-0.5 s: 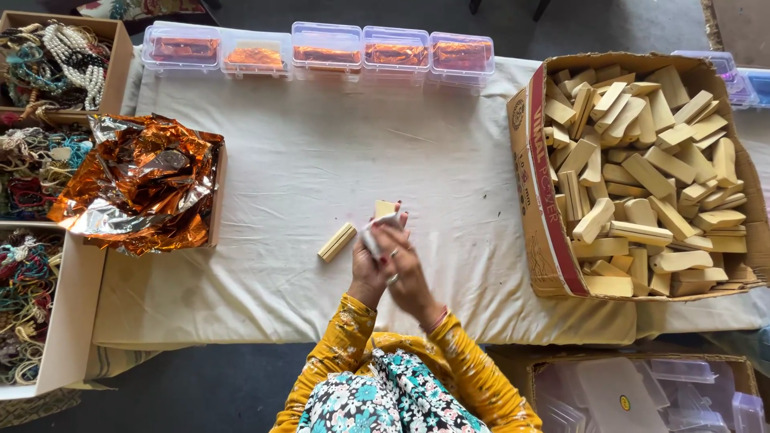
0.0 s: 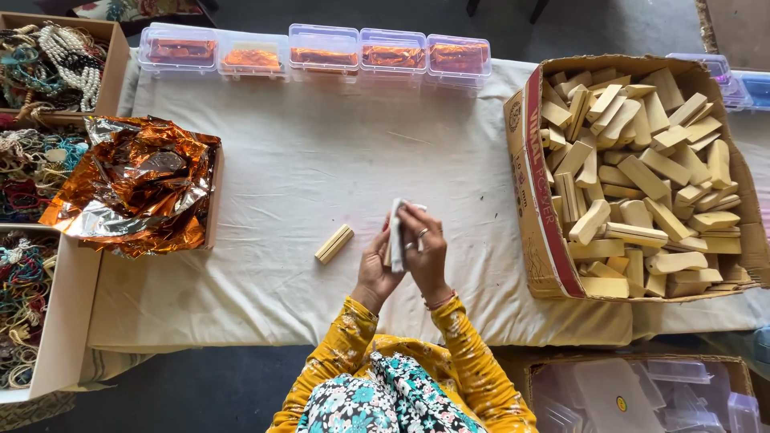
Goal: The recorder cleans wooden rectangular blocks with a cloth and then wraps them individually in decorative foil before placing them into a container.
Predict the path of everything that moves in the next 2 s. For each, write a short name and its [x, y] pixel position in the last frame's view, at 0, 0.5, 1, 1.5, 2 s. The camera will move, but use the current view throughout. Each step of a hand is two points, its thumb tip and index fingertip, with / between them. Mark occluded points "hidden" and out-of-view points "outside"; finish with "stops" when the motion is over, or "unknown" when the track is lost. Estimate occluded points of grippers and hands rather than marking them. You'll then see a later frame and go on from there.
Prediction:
small white cloth: [398, 233] [391, 230] [411, 225] [419, 221] [385, 239]
left hand: [384, 229]/[392, 213] [381, 226]/[392, 215] [400, 238]/[388, 221] [411, 253]/[409, 220] [394, 242]/[390, 230]
right hand: [406, 227]/[402, 208] [401, 232]/[397, 207] [422, 216]/[415, 215] [430, 221]/[426, 211] [395, 254]/[384, 247]

